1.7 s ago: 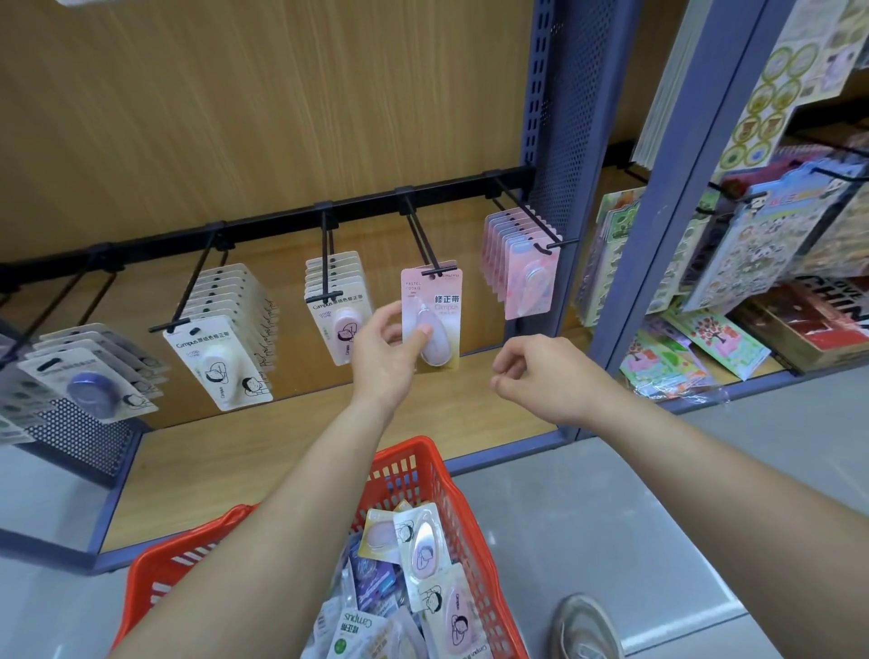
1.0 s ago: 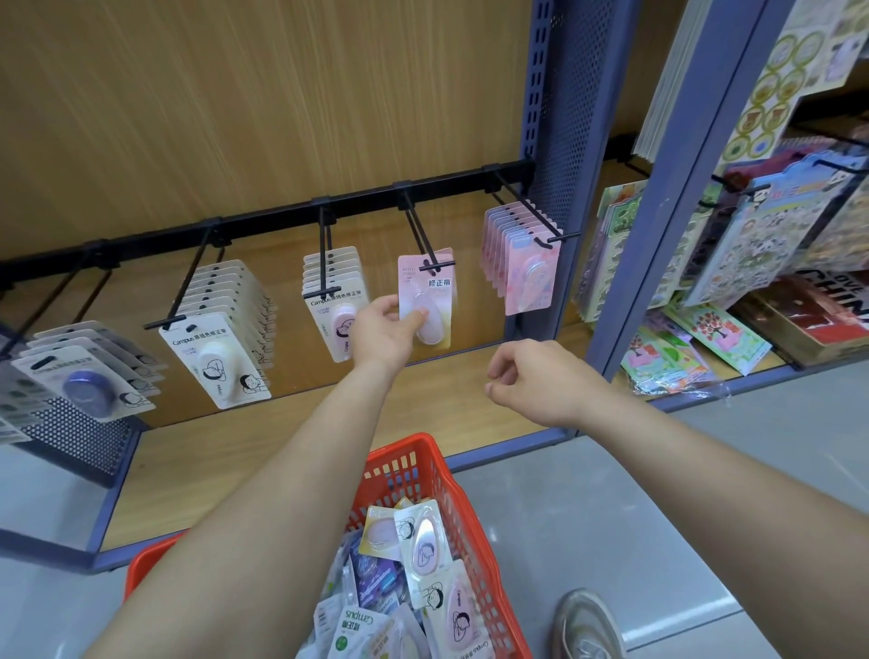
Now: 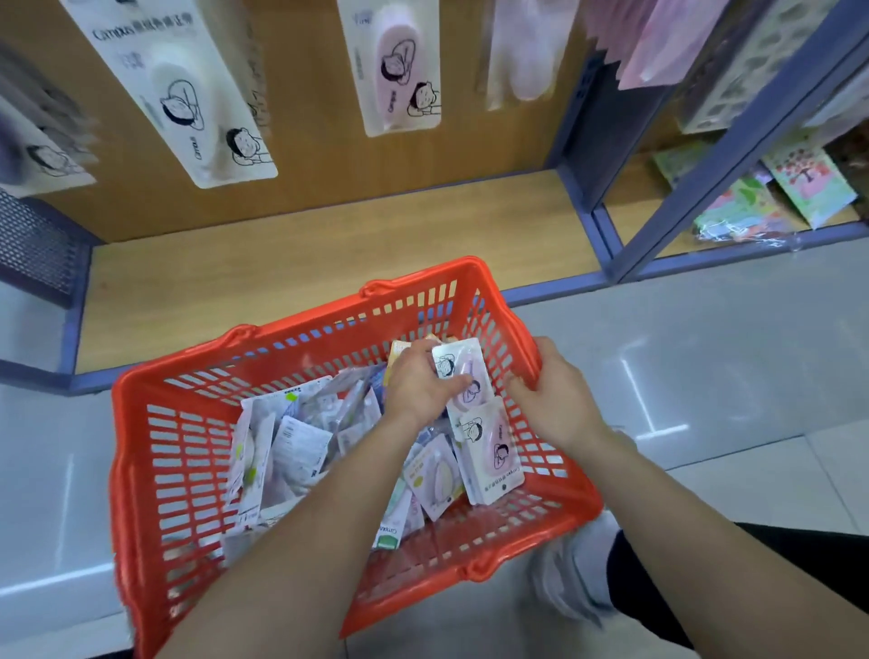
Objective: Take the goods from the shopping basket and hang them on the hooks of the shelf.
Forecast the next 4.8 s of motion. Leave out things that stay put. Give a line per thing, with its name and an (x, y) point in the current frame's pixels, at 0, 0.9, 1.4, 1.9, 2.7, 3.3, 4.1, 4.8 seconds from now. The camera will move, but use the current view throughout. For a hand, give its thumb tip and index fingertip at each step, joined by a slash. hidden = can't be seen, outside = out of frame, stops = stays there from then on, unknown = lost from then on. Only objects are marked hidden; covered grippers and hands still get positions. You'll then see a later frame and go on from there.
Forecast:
white Campus pack with pink correction tape: (464, 376) (497, 449) (499, 448) (445, 421) (355, 457) (329, 408) (320, 413) (312, 415)
white Campus pack with pink correction tape: (490, 452) (490, 452) (506, 473) hidden hidden (309, 394) (300, 400) (290, 398)
pink and yellow correction tape pack: hidden (458, 370) (458, 370) hidden hidden (427, 375) (436, 372) (417, 375)
pink and yellow correction tape pack: (434, 372) (434, 372) (434, 372) hidden hidden (392, 392) (384, 394) (402, 397)
left hand: (473, 382)/(444, 352) (501, 448)/(470, 411) (505, 455)/(475, 407) (448, 417)/(423, 381) (361, 465)/(358, 437) (341, 419)/(328, 400) (333, 424)/(320, 407) (321, 424)/(310, 404)
right hand: (513, 374)/(519, 354) (512, 375)/(517, 362) (509, 372)/(518, 360) (519, 368)/(531, 349) (376, 424)/(391, 363) (393, 402)/(441, 366) (380, 396)/(410, 374) (393, 397)/(404, 370)

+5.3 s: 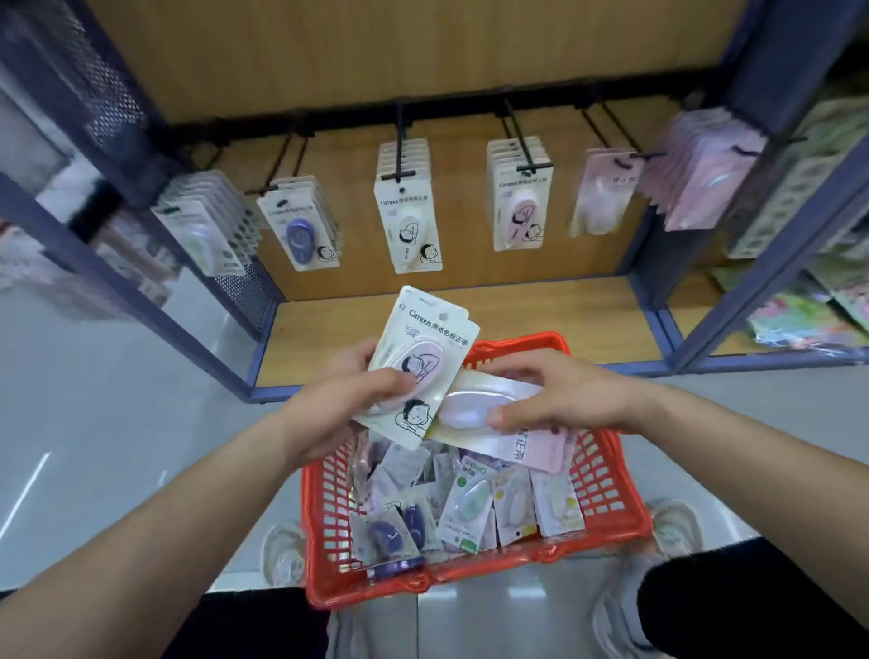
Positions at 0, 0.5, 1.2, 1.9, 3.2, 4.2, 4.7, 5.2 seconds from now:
white Campus pack with pink correction tape: (420, 368) (419, 401) (430, 360) (460, 361) (459, 318) (508, 292) (514, 293) (528, 293)
white Campus pack with pink correction tape: (411, 400) (397, 378) (399, 346) (422, 341) (439, 275) (480, 254) (489, 259) (496, 267)
pink and yellow correction tape pack: hidden hidden (532, 354) (530, 362) (611, 260) (617, 187) (617, 187) hidden
pink and yellow correction tape pack: (496, 419) (519, 418) (506, 334) (532, 306) (508, 310) (543, 276) (570, 259) (636, 206)
left hand: (415, 390)/(420, 362) (414, 421)/(427, 397) (432, 375)/(431, 354) (467, 378)/(464, 351) (480, 294)/(457, 281) (514, 272)/(497, 260) (517, 281)/(502, 267) (518, 282)/(515, 276)
right hand: (483, 421)/(469, 384) (504, 424)/(521, 368) (493, 323)/(534, 267) (503, 320)/(553, 257) (597, 266)/(598, 242) (615, 214)/(636, 205) (573, 272)/(583, 262) (637, 215)/(647, 205)

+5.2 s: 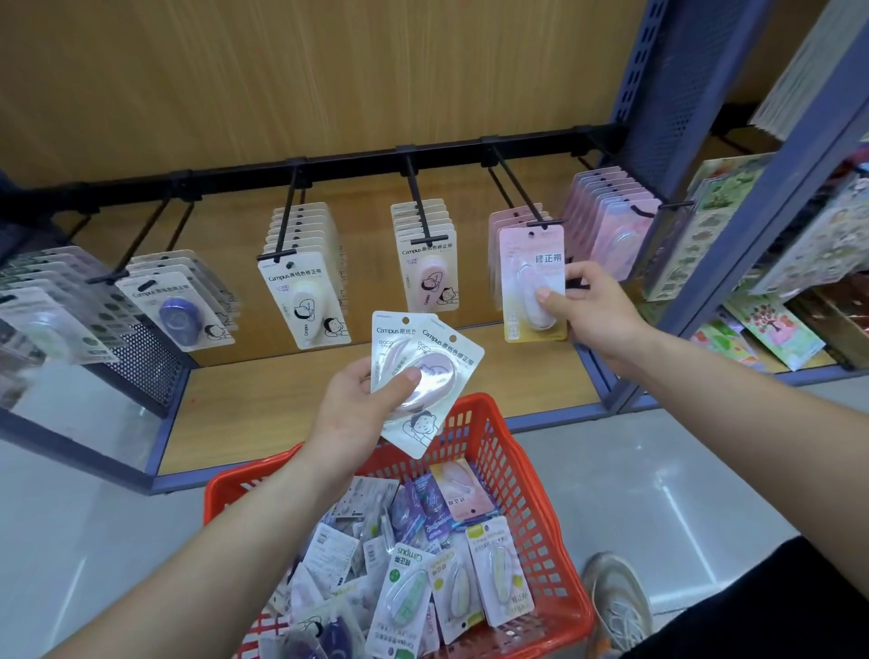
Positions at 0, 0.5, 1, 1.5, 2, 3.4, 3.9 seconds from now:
white Campus pack with pink correction tape: (429, 383) (429, 381) (415, 371) (438, 298) (431, 292) (433, 281) (457, 287)
white Campus pack with pink correction tape: (394, 356) (390, 353) (373, 337) (350, 353) (370, 348) (384, 334) (425, 291)
pink and yellow correction tape pack: (534, 283) (530, 278) (526, 262) stops
left hand: (418, 372)/(417, 363) (418, 372)/(408, 358) (406, 366)/(385, 342) (353, 357)/(344, 339) (372, 355)/(370, 342) (384, 337)/(376, 321) (423, 292)/(409, 271)
right hand: (538, 288)/(548, 277) (538, 278)/(547, 264) (441, 342)/(447, 349) (441, 293)/(453, 274) (435, 282)/(439, 266) (452, 292)/(469, 277) (488, 311)/(498, 297)

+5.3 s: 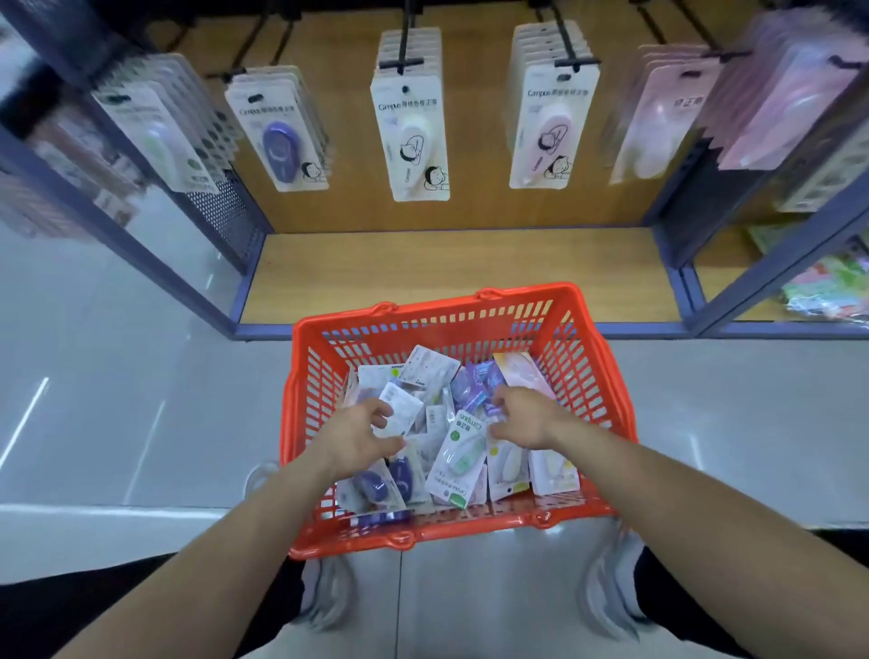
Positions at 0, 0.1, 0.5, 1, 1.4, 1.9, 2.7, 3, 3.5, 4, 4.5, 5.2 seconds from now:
pink and yellow correction tape pack: (523, 372) (523, 372) (523, 372) (523, 372) (523, 372) (523, 372) (523, 372) (516, 374) (511, 378) (499, 403) (505, 369) (499, 296)
pink and yellow correction tape pack: hidden hidden (393, 410) (400, 372) (441, 411) (445, 387) (435, 395) (431, 398) (423, 392) (420, 387) (414, 358) (420, 279)
white Campus pack with green correction tape: (459, 458) (461, 460) (454, 447) (455, 407) (478, 404) (487, 388) (411, 377) (406, 377) hidden hidden hidden hidden
left hand: (402, 443)/(388, 416) (399, 467)/(389, 432) (396, 428)/(371, 399) (412, 378)/(409, 380) (451, 434)/(451, 420) (432, 401)/(410, 389) (438, 399)/(416, 373) (433, 406)/(418, 388) (427, 399)/(414, 383) (423, 390)/(410, 380) (419, 361)/(410, 341) (449, 277)/(438, 251)
right hand: (489, 429)/(497, 404) (475, 449)/(481, 413) (456, 450)/(470, 421) (461, 395)/(462, 390) (462, 402)/(481, 400) (460, 400)/(480, 374) (499, 386)/(500, 383) (513, 390)/(526, 384) (509, 391)/(530, 378) (497, 414)/(514, 389) (510, 359)/(532, 365) (493, 263)/(504, 256)

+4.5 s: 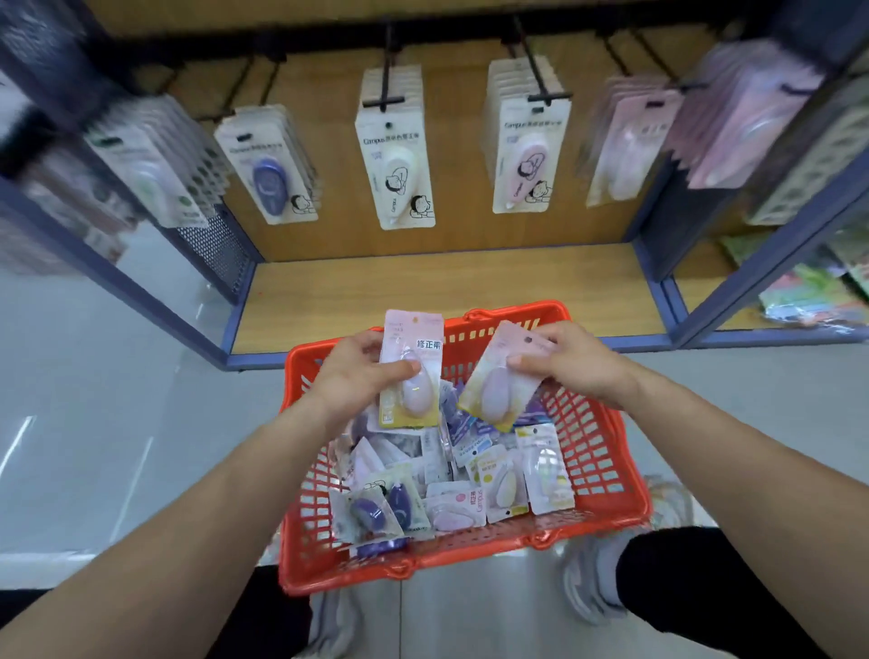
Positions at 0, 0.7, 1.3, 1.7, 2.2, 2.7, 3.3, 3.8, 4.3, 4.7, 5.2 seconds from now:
pink and yellow correction tape pack: (505, 375) (516, 305) (659, 164) (667, 141) (660, 140) (679, 101) hidden hidden hidden hidden hidden
pink and yellow correction tape pack: (411, 368) (412, 291) (505, 193) (536, 192) (536, 189) (574, 185) (667, 146) (649, 141) (647, 132) stops
white Campus pack with green correction tape: hidden hidden hidden hidden hidden (515, 199) (546, 197) (532, 199) (498, 197) (404, 170) (148, 221)
left hand: (416, 370)/(407, 349) (446, 285)/(433, 258) (520, 188)/(498, 158) (546, 187)/(528, 159) (546, 185)/(527, 157) (583, 178)/(549, 151) (559, 179)/(543, 156) (540, 180)/(528, 160) (503, 183)/(498, 155) (395, 144)/(376, 121) (141, 219)/(118, 166)
right hand: (510, 364)/(533, 370) (492, 269)/(503, 261) (655, 187)/(657, 164) (667, 155)/(669, 139) (662, 132)/(660, 126) (593, 190)/(590, 188) (680, 154)/(685, 148) (667, 150)/(674, 142) (570, 188)/(580, 210) (419, 157)/(421, 151) (273, 193)/(286, 178)

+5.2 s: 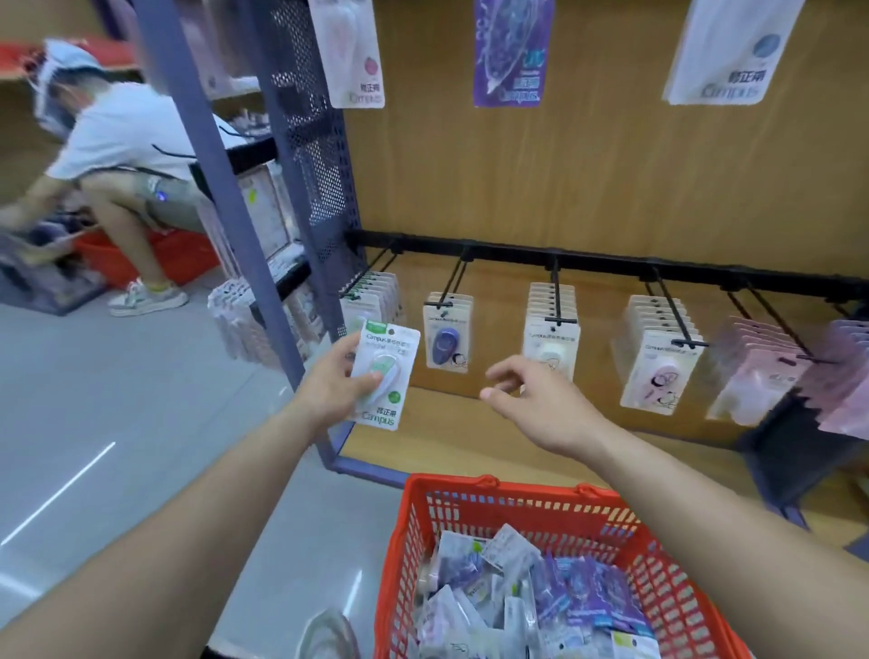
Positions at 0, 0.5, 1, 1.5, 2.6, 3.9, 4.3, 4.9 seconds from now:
white Campus pack with green correction tape: (382, 375) (341, 338) (338, 334) (342, 333) (352, 323) stops
white Campus pack with purple correction tape: hidden hidden hidden hidden outside (542, 581) (543, 594) (522, 581)
white Campus pack with purple correction tape: hidden hidden hidden hidden outside (577, 569) (577, 589) (562, 586)
left hand: (382, 375)/(381, 341) (337, 334)/(330, 320) (331, 328)/(327, 313) (336, 326)/(333, 313) (443, 596)/(432, 562) (532, 571)/(510, 563) (538, 581)/(514, 540) (520, 590)/(510, 539)
right hand: (482, 385)/(484, 373) (444, 400)/(445, 388) (439, 402)/(441, 391) (445, 402)/(447, 389) (525, 599)/(530, 587) (568, 599)/(571, 569) (552, 591)/(564, 556) (558, 582)/(554, 578)

